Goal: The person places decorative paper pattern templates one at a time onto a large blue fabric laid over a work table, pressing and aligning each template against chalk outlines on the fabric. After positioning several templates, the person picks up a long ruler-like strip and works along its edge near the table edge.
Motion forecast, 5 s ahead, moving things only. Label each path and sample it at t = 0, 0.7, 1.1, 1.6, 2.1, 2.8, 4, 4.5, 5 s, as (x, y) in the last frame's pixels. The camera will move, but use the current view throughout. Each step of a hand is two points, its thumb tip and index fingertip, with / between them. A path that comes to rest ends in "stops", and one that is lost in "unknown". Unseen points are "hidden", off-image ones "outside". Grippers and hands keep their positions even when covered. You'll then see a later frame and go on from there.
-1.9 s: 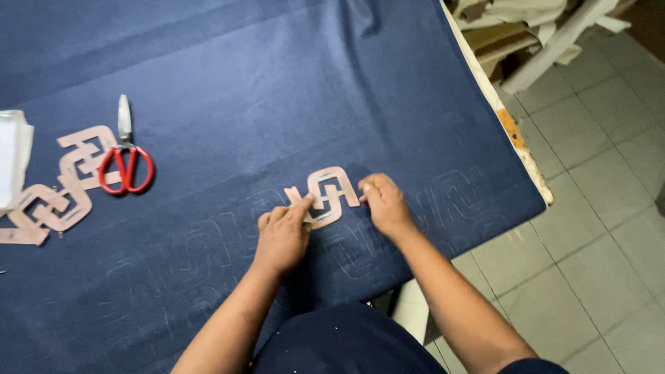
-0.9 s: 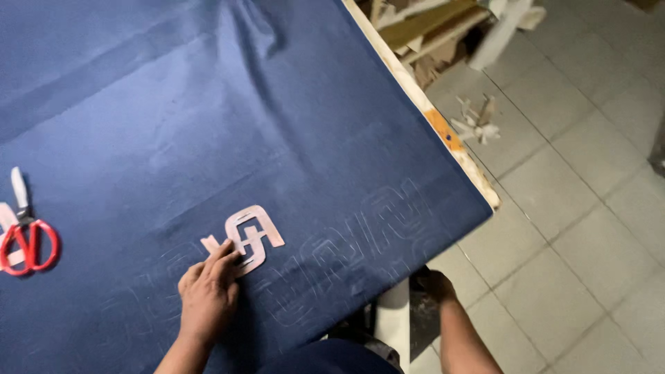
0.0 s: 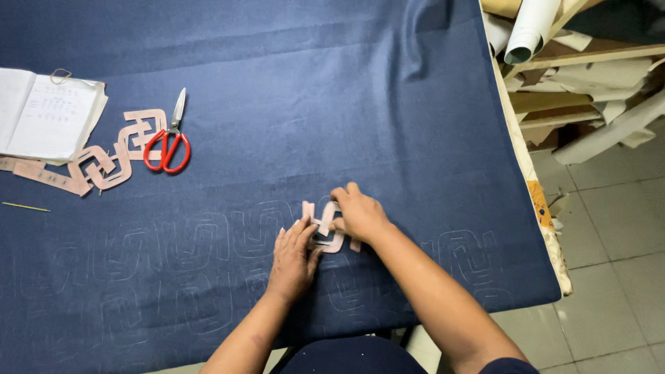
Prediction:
pink interlocking paper template: (330, 226) (386, 215) (388, 215) (385, 252) (344, 234) (332, 228) (334, 229) (373, 272) (399, 211)
thin marking pen refill: hidden hidden hidden hidden hidden (402, 221) (366, 206) (407, 208) (443, 210)
left hand: (320, 251)/(314, 225) (359, 249)/(355, 220) (357, 243)/(358, 215) (378, 260)/(385, 211) (343, 234)/(315, 223) (329, 228)/(299, 218) (330, 229)/(300, 220) (367, 252)/(359, 238) (360, 246)/(362, 222)
right hand: (333, 227)/(336, 199) (426, 225)/(432, 214) (414, 233)/(420, 219) (393, 231)/(396, 220) (415, 239)/(407, 239) (402, 221)/(395, 219) (365, 209)/(361, 206) (378, 240)/(370, 222) (427, 208)/(430, 210)

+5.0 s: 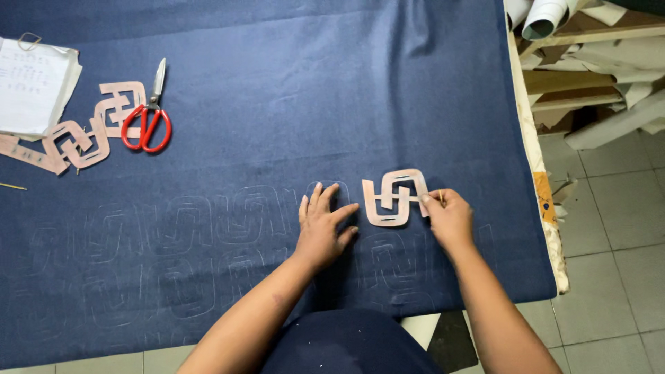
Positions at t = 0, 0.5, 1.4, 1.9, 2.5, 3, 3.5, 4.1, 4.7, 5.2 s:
thin marking pen refill: (441, 197) (429, 199) hidden hidden hidden hidden (366, 184) (380, 186) (383, 203) (404, 205)
left hand: (352, 232)/(355, 208) (349, 229)/(355, 209) (348, 230)/(356, 209) (356, 221)/(355, 210) (358, 222)/(360, 206) (369, 239)/(366, 208) (373, 235)/(362, 210) (365, 227)/(366, 225) stops
right hand: (425, 195)/(428, 197) (412, 200)/(418, 196) (413, 201)/(418, 195) (413, 201)/(418, 196) (413, 203)/(419, 197) (364, 196)/(364, 196) (361, 184)/(360, 184) (374, 186)/(372, 185) (381, 205)/(379, 202) (397, 206)/(398, 205)

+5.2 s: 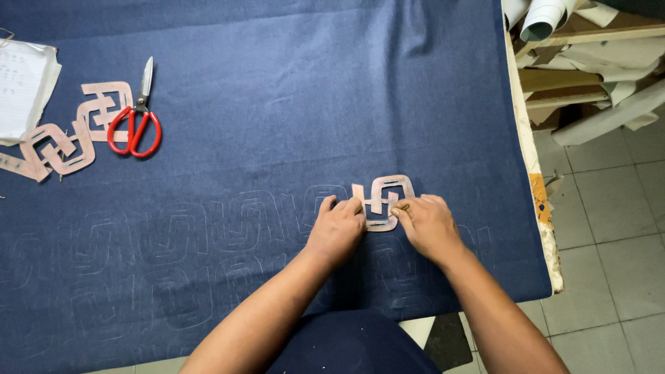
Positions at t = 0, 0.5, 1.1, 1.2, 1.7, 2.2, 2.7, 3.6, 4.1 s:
thin marking pen refill: (401, 207) (405, 196) (406, 194) (411, 194) (416, 204) (412, 216) (385, 235) (384, 211) (383, 199)
left hand: (363, 225)/(360, 225) (361, 224)/(360, 223) (359, 225)/(362, 220) (358, 225)/(362, 219) (368, 228)/(381, 212) (359, 226)/(367, 216) (358, 225)/(361, 215) stops
right hand: (394, 208)/(395, 207) (398, 197)/(398, 196) (400, 194)/(401, 192) (404, 195)/(405, 193) (408, 203)/(407, 201) (404, 217)/(405, 215) (382, 235)/(379, 230) (386, 209)/(383, 206) (380, 200)/(381, 198)

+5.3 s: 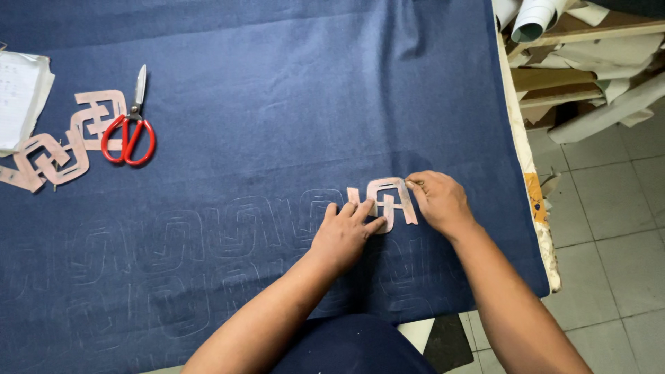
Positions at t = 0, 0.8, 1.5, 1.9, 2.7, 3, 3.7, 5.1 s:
thin marking pen refill: (416, 183) (430, 224) (422, 223) (422, 220) (408, 188) hidden hidden (396, 220)
left hand: (363, 235)/(383, 218) (361, 233)/(381, 218) (360, 233)/(381, 218) (360, 234)/(382, 217) (360, 236)/(382, 217) (359, 235)/(380, 218) (355, 227)/(368, 200) (355, 225)/(367, 198)
right hand: (410, 182)/(409, 179) (427, 223)/(425, 218) (415, 224)/(413, 221) (416, 221)/(415, 217) (403, 188)/(403, 185) (382, 193)/(380, 188) (392, 201)/(389, 197) (390, 221)/(387, 216)

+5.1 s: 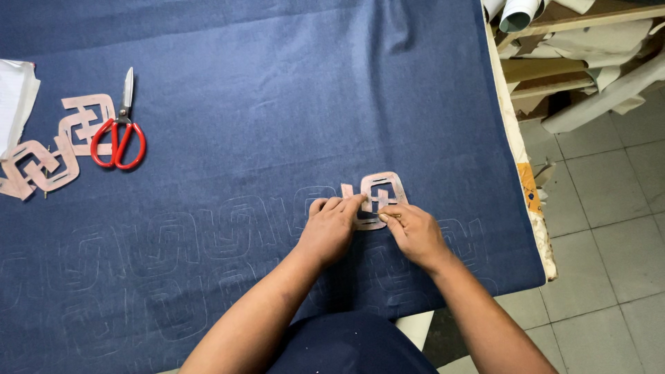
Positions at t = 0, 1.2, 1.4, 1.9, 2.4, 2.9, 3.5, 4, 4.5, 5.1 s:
pink interlocking paper template: (374, 201) (375, 201) (374, 200) (373, 200) (370, 200) (417, 177) (419, 186) stops
left hand: (351, 222)/(362, 194) (354, 221)/(362, 194) (352, 222)/(363, 196) (350, 221)/(365, 205) (346, 223)/(362, 204) (344, 225)/(345, 199) (393, 233)/(397, 199) stops
right hand: (385, 216)/(382, 212) (377, 226)/(374, 221) (388, 215)/(388, 211) (393, 176)/(391, 174) (390, 173)/(385, 165) (438, 180)/(440, 181) (453, 198)/(462, 192) (452, 204)/(456, 190) stops

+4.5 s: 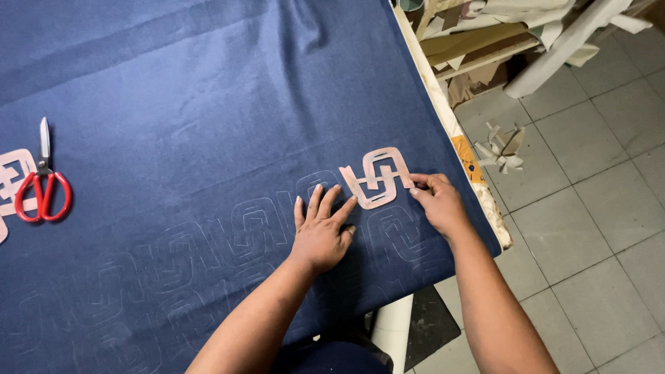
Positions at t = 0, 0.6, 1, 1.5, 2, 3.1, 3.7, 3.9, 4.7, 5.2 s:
thin marking pen refill: hidden hidden hidden hidden hidden (366, 189) (353, 167) (352, 163) (356, 160) (362, 159)
left hand: (350, 231)/(354, 197) (350, 230)/(353, 196) (349, 231)/(353, 197) (351, 231)/(354, 196) (363, 228)/(370, 204) (373, 236)/(370, 211) (376, 231)/(372, 207) (376, 227)/(373, 205) (367, 226)/(373, 209) (365, 229)/(374, 202)
right hand: (413, 191)/(411, 176) (412, 191)/(409, 175) (419, 190)/(411, 181) (419, 190)/(411, 180) (423, 170)/(415, 169) (356, 198)/(360, 194) (345, 170)/(348, 170) (343, 166)/(346, 166) (349, 163)/(350, 162) (357, 161)/(357, 160)

